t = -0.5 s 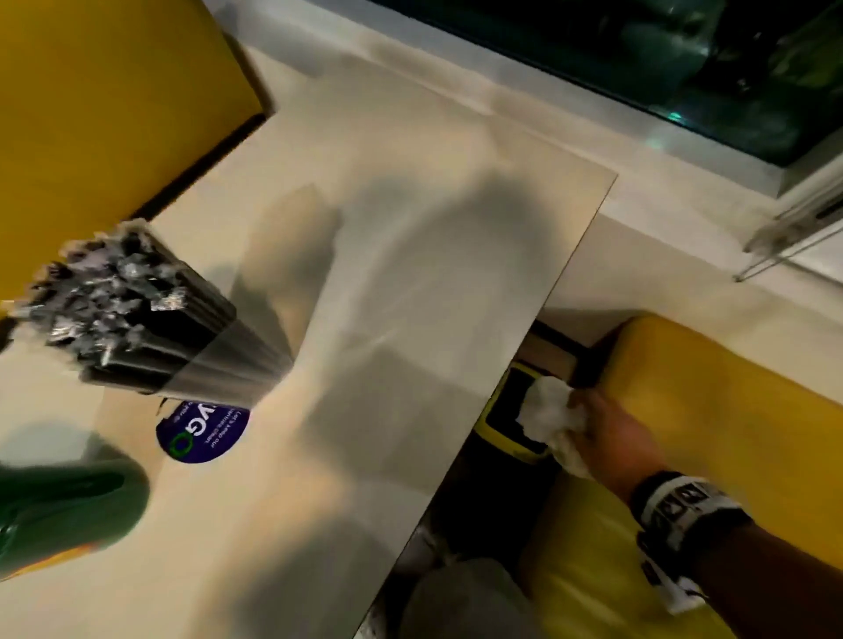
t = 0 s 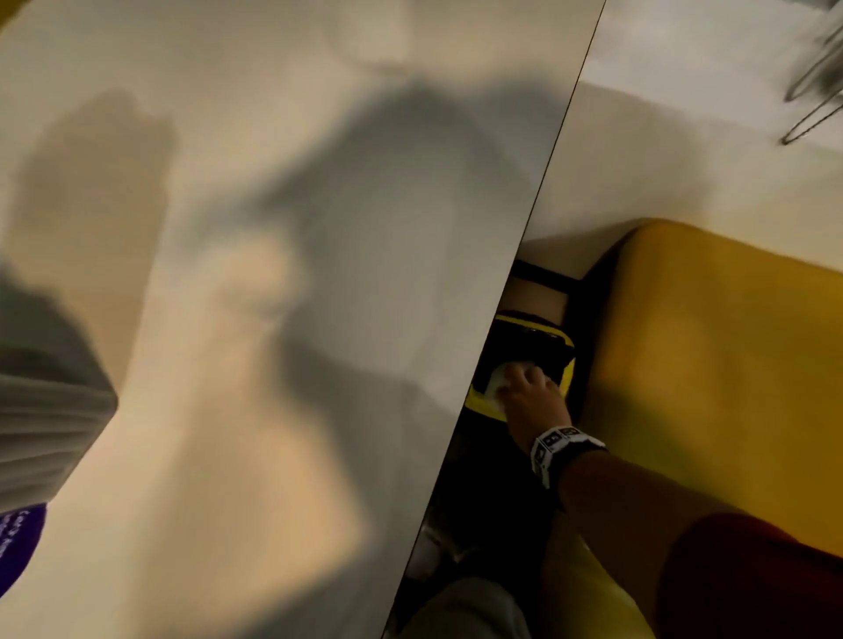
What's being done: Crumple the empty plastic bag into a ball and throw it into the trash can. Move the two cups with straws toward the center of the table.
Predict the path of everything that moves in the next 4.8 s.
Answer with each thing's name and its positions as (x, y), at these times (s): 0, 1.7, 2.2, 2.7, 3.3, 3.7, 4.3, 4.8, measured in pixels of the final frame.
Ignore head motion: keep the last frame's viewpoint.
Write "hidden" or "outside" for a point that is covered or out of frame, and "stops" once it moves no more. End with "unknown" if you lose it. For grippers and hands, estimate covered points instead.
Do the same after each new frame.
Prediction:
clear cup of wrapped black straws: (46, 428) (46, 428) (46, 428) (46, 428) outside outside outside outside

